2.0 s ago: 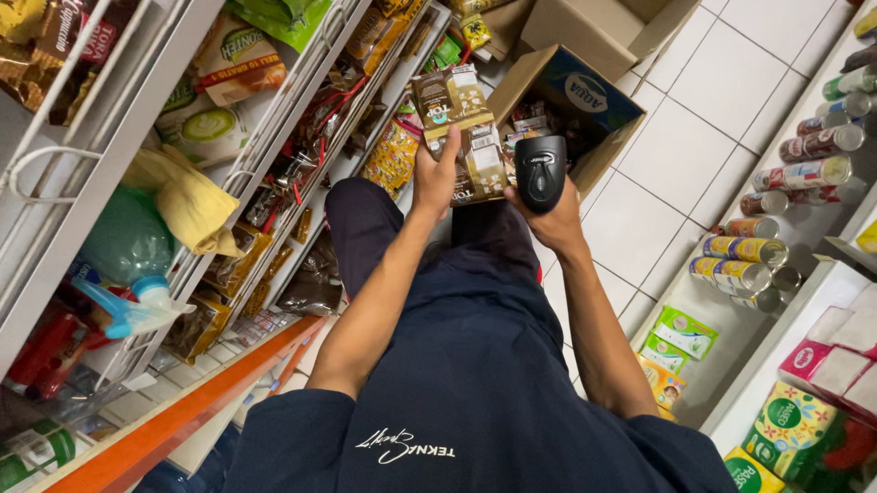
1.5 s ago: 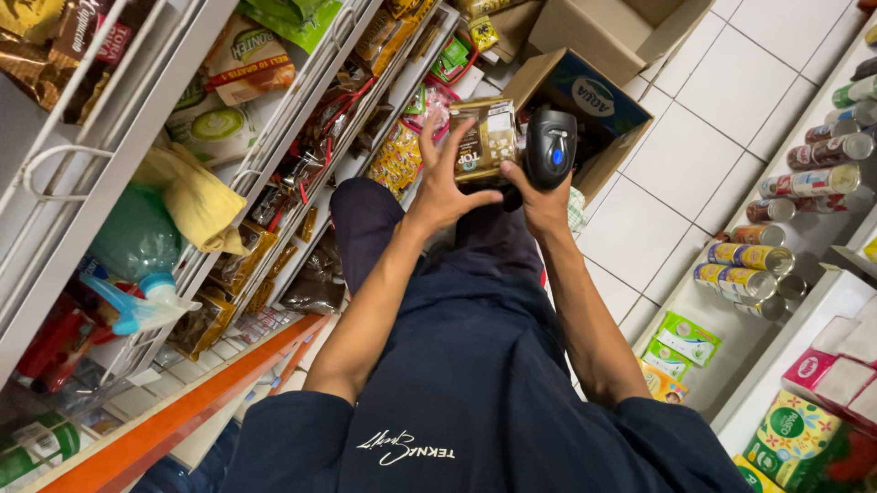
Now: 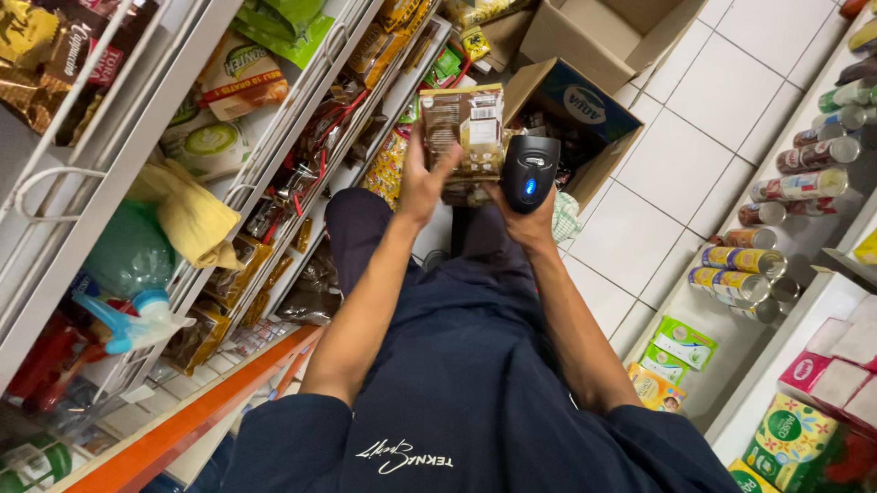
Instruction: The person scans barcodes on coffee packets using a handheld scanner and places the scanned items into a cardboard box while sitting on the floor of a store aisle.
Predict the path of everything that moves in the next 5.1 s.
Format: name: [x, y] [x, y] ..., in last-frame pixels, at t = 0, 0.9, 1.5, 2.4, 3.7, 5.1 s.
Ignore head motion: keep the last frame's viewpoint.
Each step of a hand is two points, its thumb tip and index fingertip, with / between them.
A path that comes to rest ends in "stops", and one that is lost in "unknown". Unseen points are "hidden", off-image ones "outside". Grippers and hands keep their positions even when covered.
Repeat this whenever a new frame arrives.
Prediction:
brown coffee sachet bundle: [463, 137] [457, 135] [457, 138] [452, 132] [472, 155] [493, 181]
black handheld barcode scanner: [530, 171] [503, 190] [525, 178] [523, 169] [541, 170] [557, 164]
left hand: [458, 148]/[445, 116] [465, 153]/[438, 120] [462, 148]/[437, 118] [464, 149]/[459, 135] [444, 135]/[469, 134] [458, 165]/[454, 138]
right hand: [485, 185]/[503, 173] [474, 214]/[488, 210] [488, 197]/[503, 187] [493, 187]/[515, 170] [499, 181]/[516, 165] [517, 177]/[530, 158]

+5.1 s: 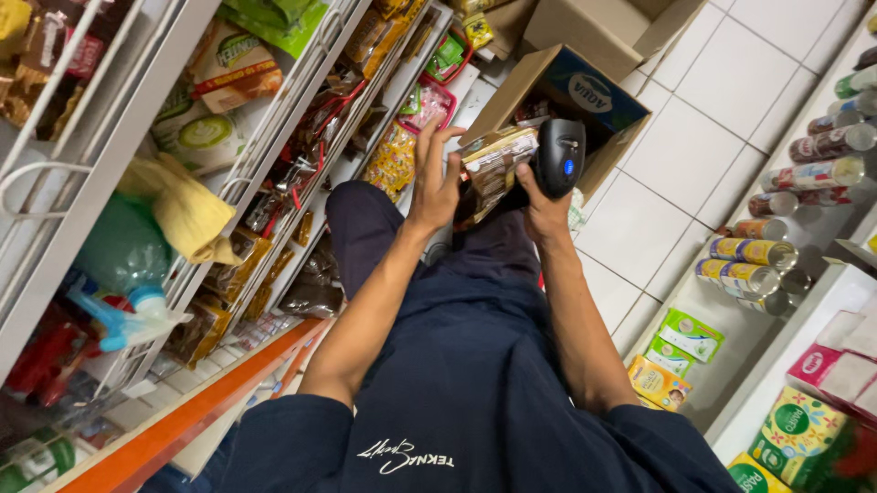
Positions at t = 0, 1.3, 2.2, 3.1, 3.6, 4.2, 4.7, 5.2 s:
brown coffee sachet bundle: [493, 173] [476, 161] [446, 123] [449, 119] [454, 118] [451, 130] [459, 122] [458, 98]
black handheld barcode scanner: [559, 156] [545, 139] [516, 159] [549, 163] [506, 172] [529, 161] [522, 162] [509, 176]
left hand: [457, 156]/[454, 128] [481, 180]/[461, 143] [437, 120]/[434, 96] [432, 114]/[440, 105] [456, 150]/[445, 116] [428, 125]/[435, 114] [464, 138]/[451, 112] [467, 121]/[446, 92]
right hand: [518, 169]/[532, 149] [502, 153]/[515, 145] [495, 182]/[501, 164] [513, 177]/[522, 167] [475, 195]/[485, 188] [496, 177]/[518, 160] [489, 177]/[519, 154] [478, 195]/[498, 175]

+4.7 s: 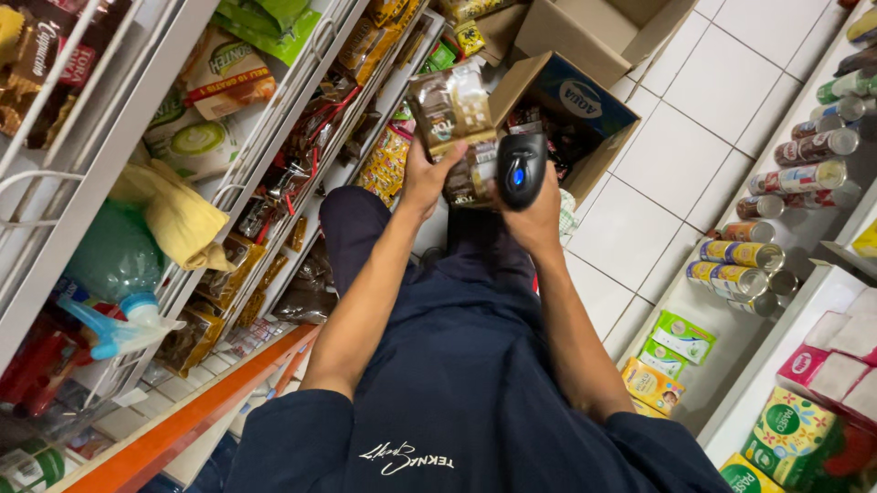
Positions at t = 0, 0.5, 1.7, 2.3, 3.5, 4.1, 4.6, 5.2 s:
brown coffee sachet bundle: [458, 130] [457, 106] [508, 152] [502, 151] [454, 111] [494, 148] [507, 158] [493, 152]
black handheld barcode scanner: [521, 168] [509, 183] [563, 222] [615, 204] [549, 190] [608, 215] [566, 224] [572, 181]
white and green checked cloth: [566, 214] [566, 214] [582, 193] [587, 165] [516, 156] [581, 198] [556, 214] [539, 211]
left hand: [463, 146]/[450, 120] [466, 129]/[445, 101] [509, 151]/[494, 132] [501, 149]/[490, 134] [472, 147]/[480, 141] [487, 145]/[494, 136] [494, 152]/[500, 143] [496, 165]/[438, 124]
right hand: [489, 184]/[518, 161] [478, 201]/[497, 182] [554, 230]/[572, 219] [578, 207]/[588, 204] [510, 192]/[526, 187] [587, 217]/[603, 211] [555, 234]/[570, 219] [534, 191]/[548, 182]

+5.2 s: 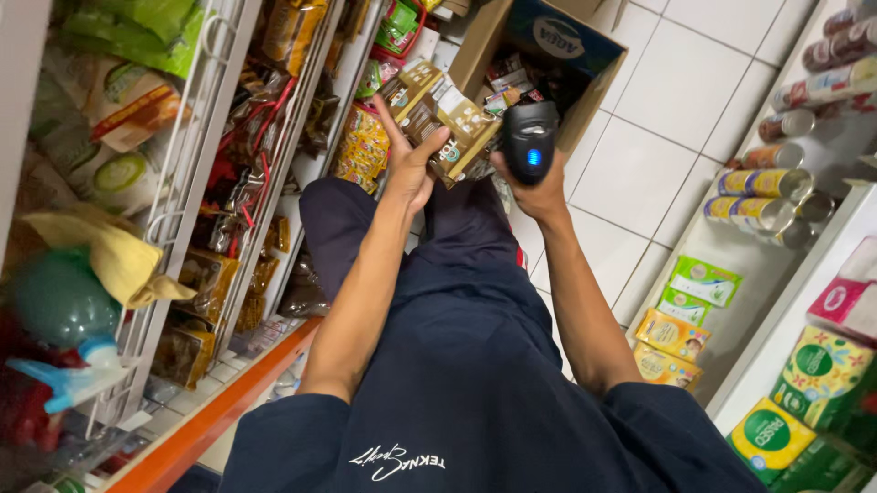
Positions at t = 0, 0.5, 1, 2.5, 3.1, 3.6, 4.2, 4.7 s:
brown coffee sachet bundle: [441, 120] [432, 133] [439, 131] [351, 146] [337, 136] [351, 142] [332, 119] [350, 117]
black handheld barcode scanner: [530, 141] [507, 135] [516, 101] [423, 164] [400, 181] [424, 150] [414, 184] [452, 155]
left hand: [443, 136]/[377, 98] [401, 117]/[433, 103] [392, 140]/[437, 132] [349, 152]/[323, 123] [349, 162]/[301, 116] [355, 175]/[344, 131] [347, 144]/[298, 102] [339, 124]/[324, 104]
right hand: [489, 159]/[505, 146] [453, 152]/[472, 132] [459, 122]/[480, 111] [398, 198]/[409, 187] [375, 219]/[386, 211] [391, 182]/[402, 168] [393, 219]/[406, 210] [421, 188]/[437, 185]

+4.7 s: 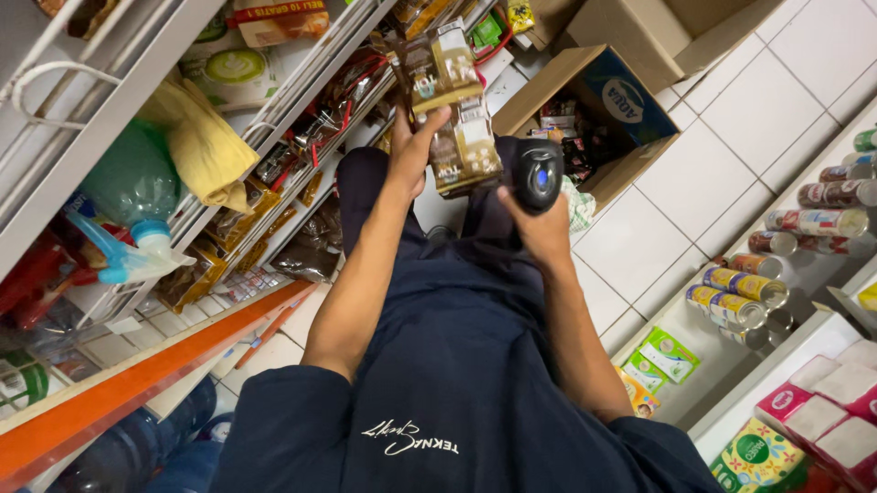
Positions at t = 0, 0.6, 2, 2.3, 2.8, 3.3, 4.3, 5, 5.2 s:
brown coffee sachet bundle: [451, 110] [478, 145] [547, 172] [539, 178] [542, 148] [563, 187] [556, 207] [549, 194] [559, 197]
black handheld barcode scanner: [537, 174] [551, 172] [572, 221] [582, 217] [646, 208] [643, 150] [669, 201] [665, 240] [642, 243]
white and green checked cloth: [577, 207] [577, 207] [582, 207] [564, 216] [626, 155] [631, 127] [613, 199] [606, 215] [619, 208]
left hand: [444, 111]/[428, 90] [464, 124]/[443, 92] [544, 182]/[530, 138] [533, 182]/[531, 159] [546, 172]/[531, 123] [560, 208]/[564, 139] [541, 203]/[561, 192] [524, 177]/[549, 183] [533, 179]/[558, 187]
right hand: [499, 194]/[511, 196] [514, 182]/[542, 167] [560, 230]/[574, 223] [570, 232]/[586, 222] [612, 212]/[638, 213] [622, 156]/[655, 133] [628, 196]/[641, 195] [639, 229]/[640, 234] [623, 232]/[628, 244]

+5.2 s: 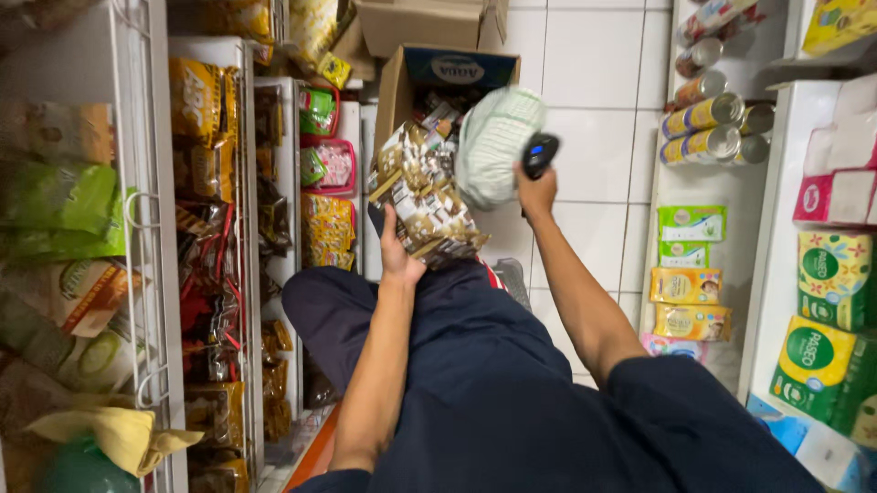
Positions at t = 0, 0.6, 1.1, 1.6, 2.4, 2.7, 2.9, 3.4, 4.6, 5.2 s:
brown coffee sachet bundle: [422, 199] [412, 189] [244, 273] [29, 458] outside outside outside outside hidden hidden
black handheld barcode scanner: [539, 156] [525, 175] [372, 244] [215, 355] outside outside outside outside [395, 209] [360, 154]
white and green checked cloth: [495, 145] [451, 169] stops
left hand: [387, 206]/[416, 190] [408, 206]/[389, 179] [278, 307]/[234, 272] outside outside outside outside outside [390, 267]/[365, 221] [378, 187]/[356, 175]
right hand: [514, 162]/[530, 165] [501, 184]/[510, 181] [359, 299]/[344, 236] [221, 409]/[183, 375] outside outside outside outside [387, 209]/[374, 190] [411, 182]/[415, 179]

